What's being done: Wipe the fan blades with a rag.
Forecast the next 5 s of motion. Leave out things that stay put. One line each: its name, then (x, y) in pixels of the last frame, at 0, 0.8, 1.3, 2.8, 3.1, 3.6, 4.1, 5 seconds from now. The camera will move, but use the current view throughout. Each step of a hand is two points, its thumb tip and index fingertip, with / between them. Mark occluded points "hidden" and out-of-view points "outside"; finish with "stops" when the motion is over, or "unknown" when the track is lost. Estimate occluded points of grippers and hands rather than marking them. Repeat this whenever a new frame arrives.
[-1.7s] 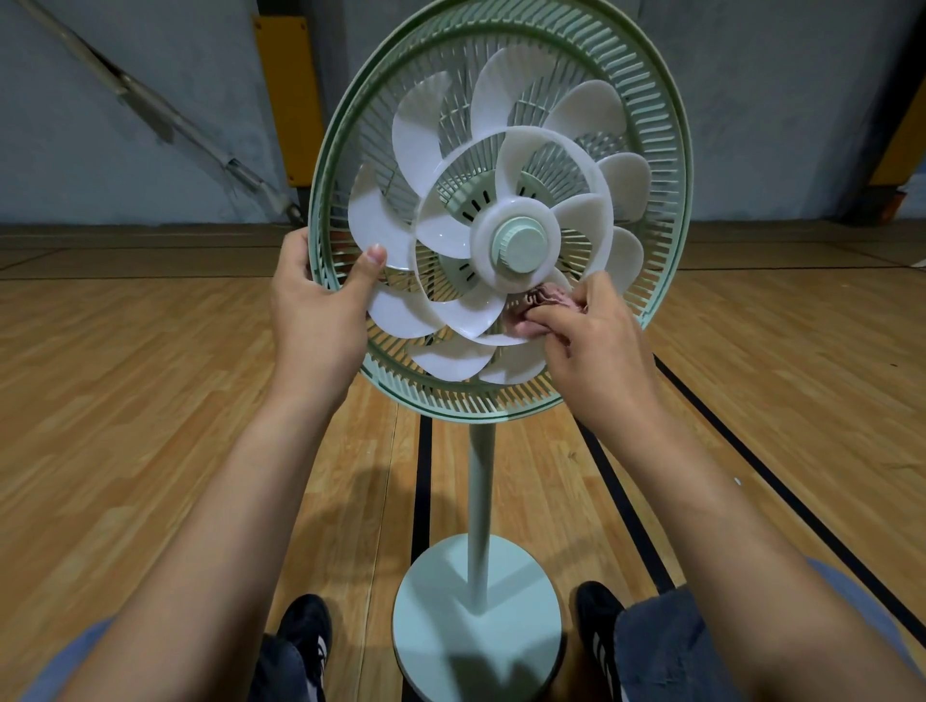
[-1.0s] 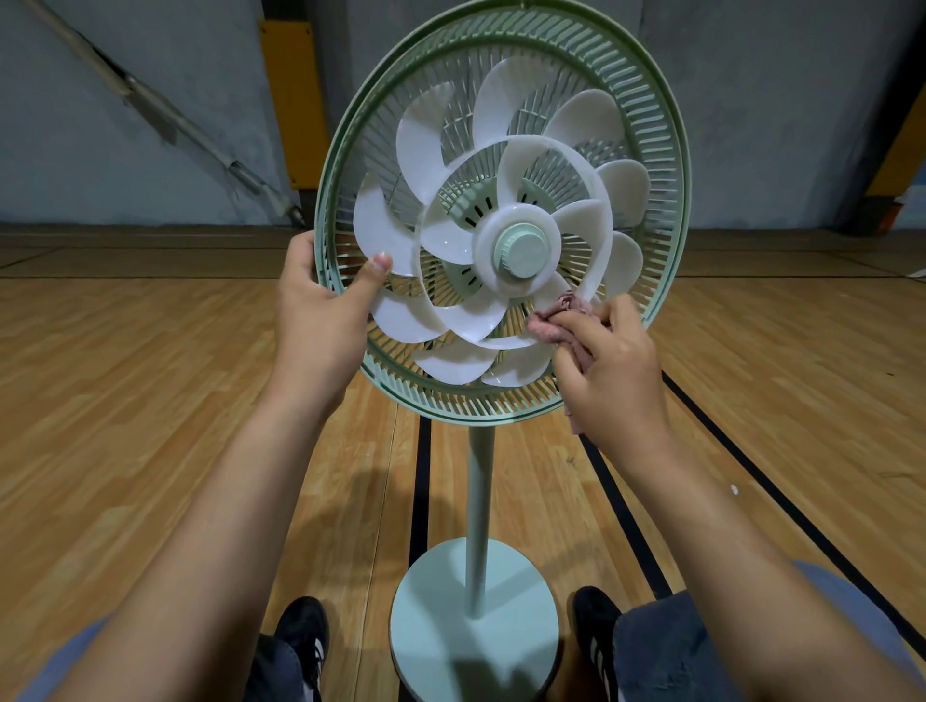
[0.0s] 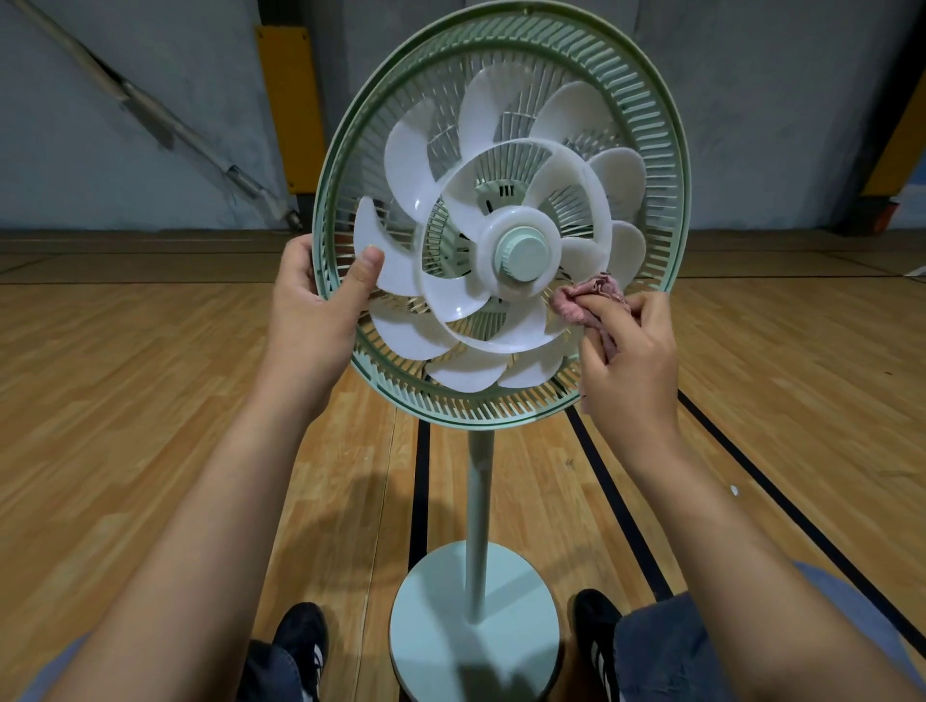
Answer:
pink rag: (586, 298) (608, 264) (575, 290) (542, 316) (565, 291) (536, 322) (503, 345) (565, 309)
right hand: (594, 330)/(577, 295) (620, 298)/(600, 261) (584, 320)/(571, 292) (542, 337)/(526, 324) (570, 311)/(551, 299) (536, 335)/(521, 332) (496, 353)/(479, 341) (568, 334)/(558, 319)

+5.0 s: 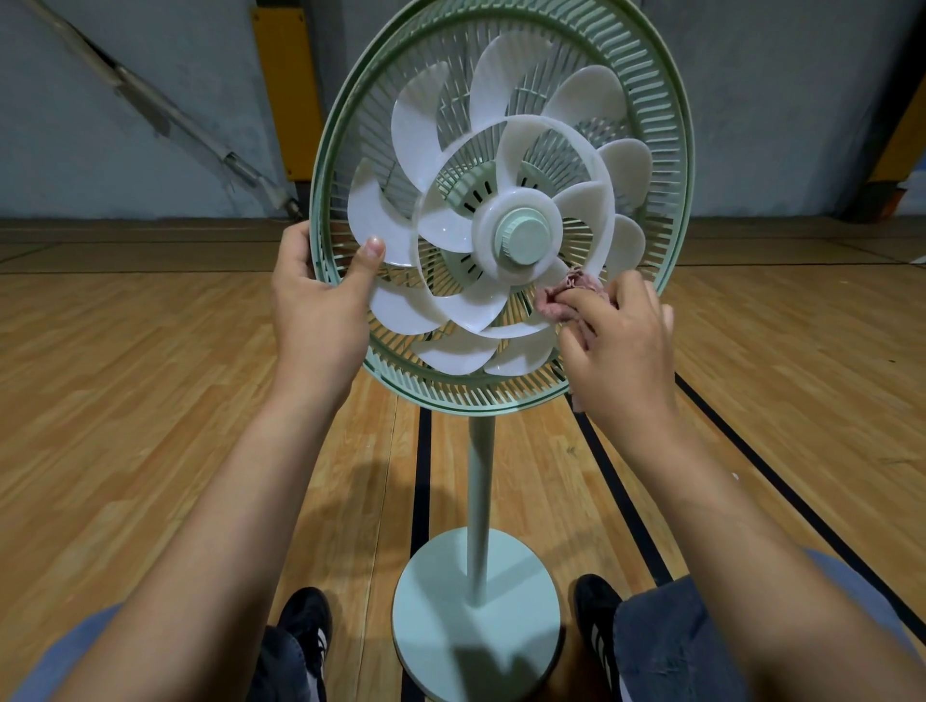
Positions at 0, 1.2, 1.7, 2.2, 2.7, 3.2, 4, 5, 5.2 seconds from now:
pink rag: (569, 292) (539, 330) (562, 307) (603, 260) (616, 252) (595, 259) (541, 317) (549, 295) (567, 283)
left hand: (374, 237)/(354, 228) (379, 258)/(355, 229) (381, 239)/(354, 229) (383, 231)/(356, 230) (387, 238)/(358, 231) (377, 240)/(352, 226) (383, 243)/(353, 225) (381, 252)/(355, 228) (380, 250)/(352, 229)
right hand: (572, 318)/(562, 303) (528, 329)/(509, 325) (557, 322)/(539, 313) (597, 289)/(579, 269) (615, 281)/(600, 249) (597, 295)/(584, 263) (535, 329)/(520, 319) (554, 327)/(532, 303) (567, 301)/(551, 286)

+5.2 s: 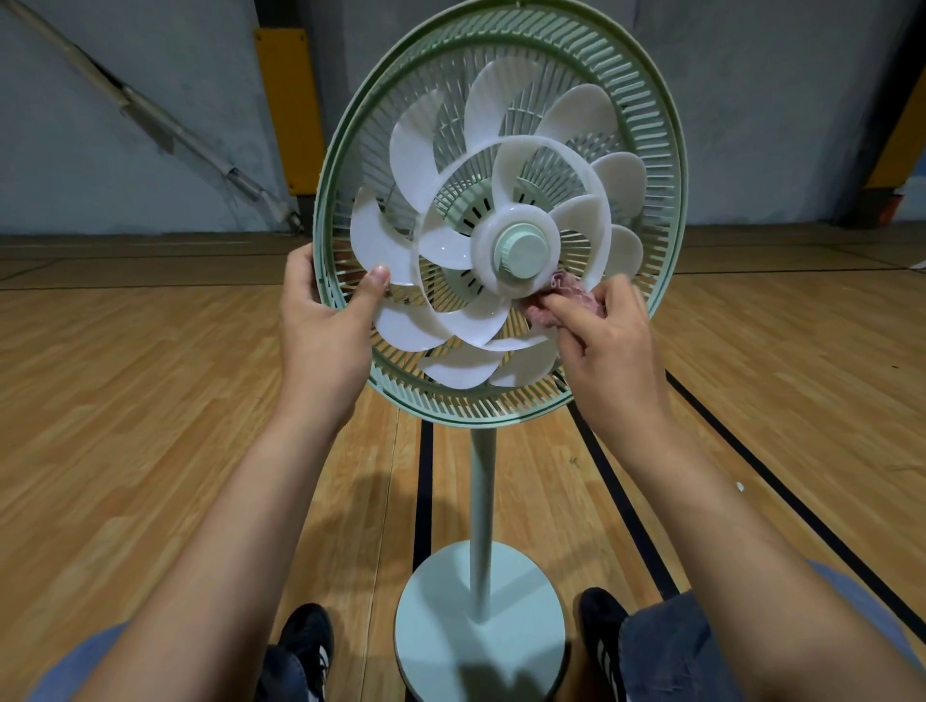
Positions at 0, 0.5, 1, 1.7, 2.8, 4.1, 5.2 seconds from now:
pink rag: (564, 297) (547, 310) (512, 338) (576, 293) (512, 357) (603, 277) (536, 336)
right hand: (565, 315)/(548, 300) (545, 335)/(527, 326) (520, 341)/(501, 351) (581, 318)/(569, 298) (514, 373)/(497, 334) (618, 315)/(592, 284) (535, 343)/(522, 343)

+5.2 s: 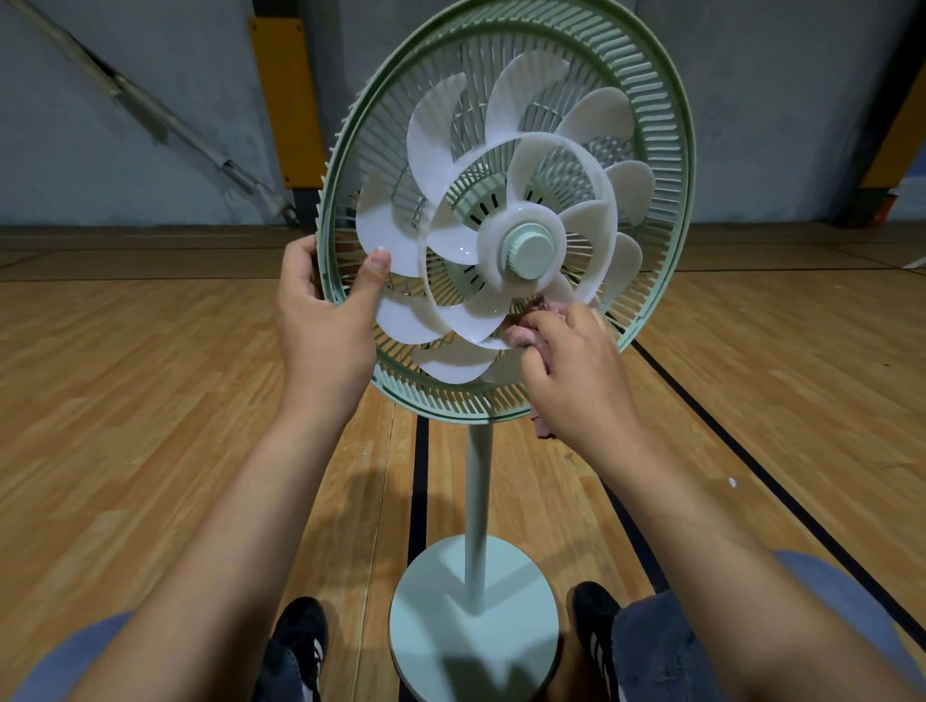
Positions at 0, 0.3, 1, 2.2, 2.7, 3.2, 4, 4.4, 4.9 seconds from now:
pink rag: (532, 330) (508, 344) (560, 312) (516, 336) (544, 318) (571, 285) (577, 259) (555, 299) (541, 319)
mint green pedestal fan with white blades: (519, 256) (521, 259) (515, 258) (531, 268) (518, 263) (509, 249) (502, 231) stops
left hand: (379, 249)/(353, 247) (379, 252)/(354, 255) (369, 257)/(348, 247) (391, 255)/(366, 252) (375, 240)/(356, 242) (363, 227)/(346, 227) (363, 216)/(351, 223) (358, 222)/(344, 228) (382, 290)/(341, 245)
right hand: (531, 337)/(518, 336) (504, 346)/(488, 340) (573, 342)/(553, 317) (514, 349)/(497, 344) (536, 346)/(523, 333) (579, 316)/(557, 291) (592, 295)/(566, 257) (560, 331)/(542, 299) (538, 348)/(523, 305)

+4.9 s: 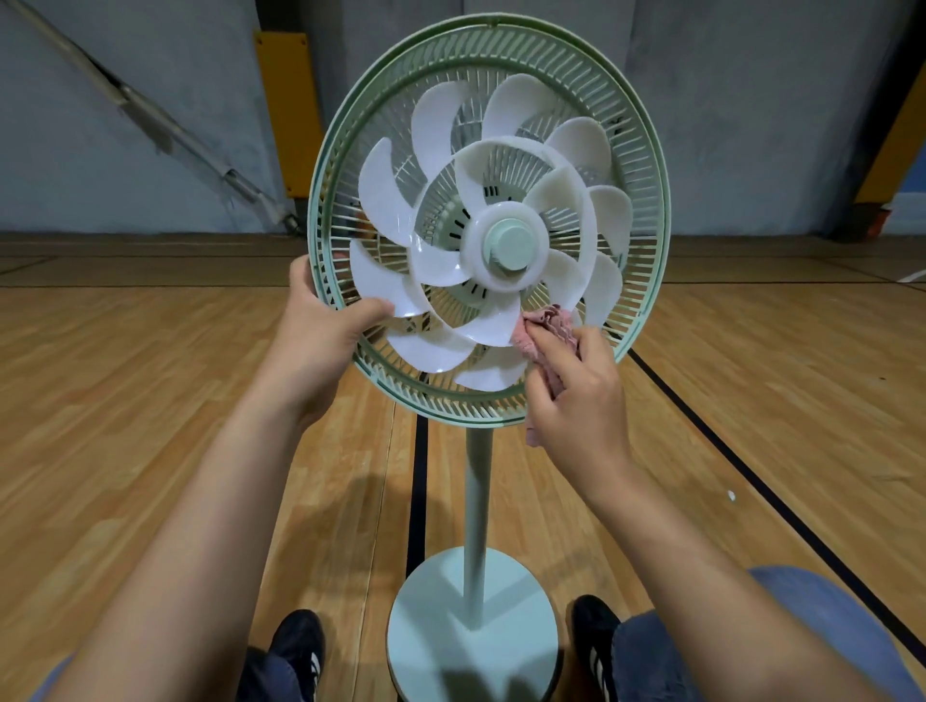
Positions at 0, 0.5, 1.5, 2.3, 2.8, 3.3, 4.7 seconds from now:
pink rag: (544, 334) (585, 299) (577, 282) (511, 341) (543, 313) (570, 284) (585, 301)
left hand: (388, 304)/(349, 261) (374, 243)/(354, 252) (371, 253)/(354, 253) (375, 256)/(354, 256) (381, 259)/(362, 252) (376, 262)/(357, 254) (372, 267)/(354, 259)
right hand: (540, 363)/(526, 320) (585, 336)/(571, 297) (583, 317)/(566, 279) (509, 334)/(486, 335) (535, 325)/(515, 325) (580, 313)/(554, 289) (591, 332)/(572, 300)

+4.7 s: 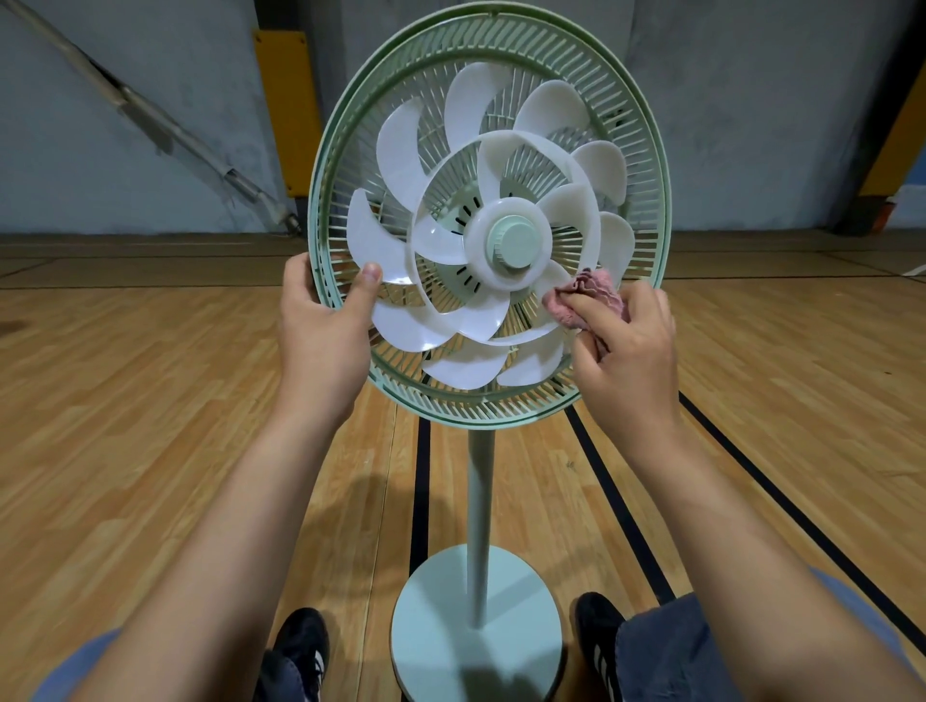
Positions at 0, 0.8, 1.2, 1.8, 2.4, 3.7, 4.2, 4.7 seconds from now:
pink rag: (586, 297) (562, 270) (491, 255) (496, 195) (556, 231) (484, 252) (525, 289) (570, 258)
right hand: (592, 328)/(573, 295) (564, 312)/(559, 275) (514, 289)/(492, 262) (508, 224)/(494, 201) (561, 232)/(547, 214) (501, 283)/(479, 252) (544, 314)/(521, 295) (574, 278)/(556, 260)

